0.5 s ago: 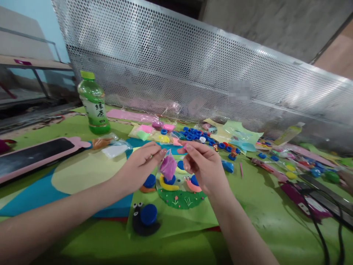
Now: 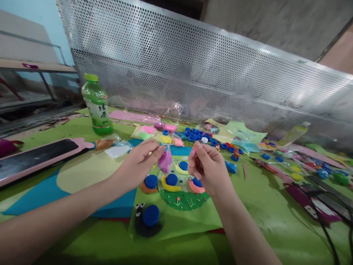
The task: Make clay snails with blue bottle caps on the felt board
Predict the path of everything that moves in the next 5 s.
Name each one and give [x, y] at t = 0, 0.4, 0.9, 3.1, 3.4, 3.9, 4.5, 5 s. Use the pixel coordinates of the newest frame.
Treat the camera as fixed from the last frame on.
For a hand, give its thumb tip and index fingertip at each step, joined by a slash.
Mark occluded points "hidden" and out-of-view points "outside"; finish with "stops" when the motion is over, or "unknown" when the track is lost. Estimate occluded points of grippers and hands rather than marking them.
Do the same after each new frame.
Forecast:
bag of purple clay: [165, 160] [150, 149] [153, 160] hidden [109, 132] stops
small piece of purple clay: [195, 146] [185, 153] [185, 150] [183, 155] [177, 157] [170, 163] hidden hidden
left hand: [163, 147]/[156, 160] [144, 128]/[157, 137] [163, 144]/[161, 145] [131, 137]/[121, 131] [150, 144]/[148, 131] [173, 177]/[170, 161] [163, 156]/[168, 156] [163, 155]/[165, 155]
right hand: [193, 144]/[192, 159] [184, 149]/[186, 154] [188, 146]/[188, 153] [183, 151]/[183, 158] [177, 154]/[176, 160] [167, 163]/[172, 167] [176, 153]/[167, 161] [175, 156]/[165, 159]

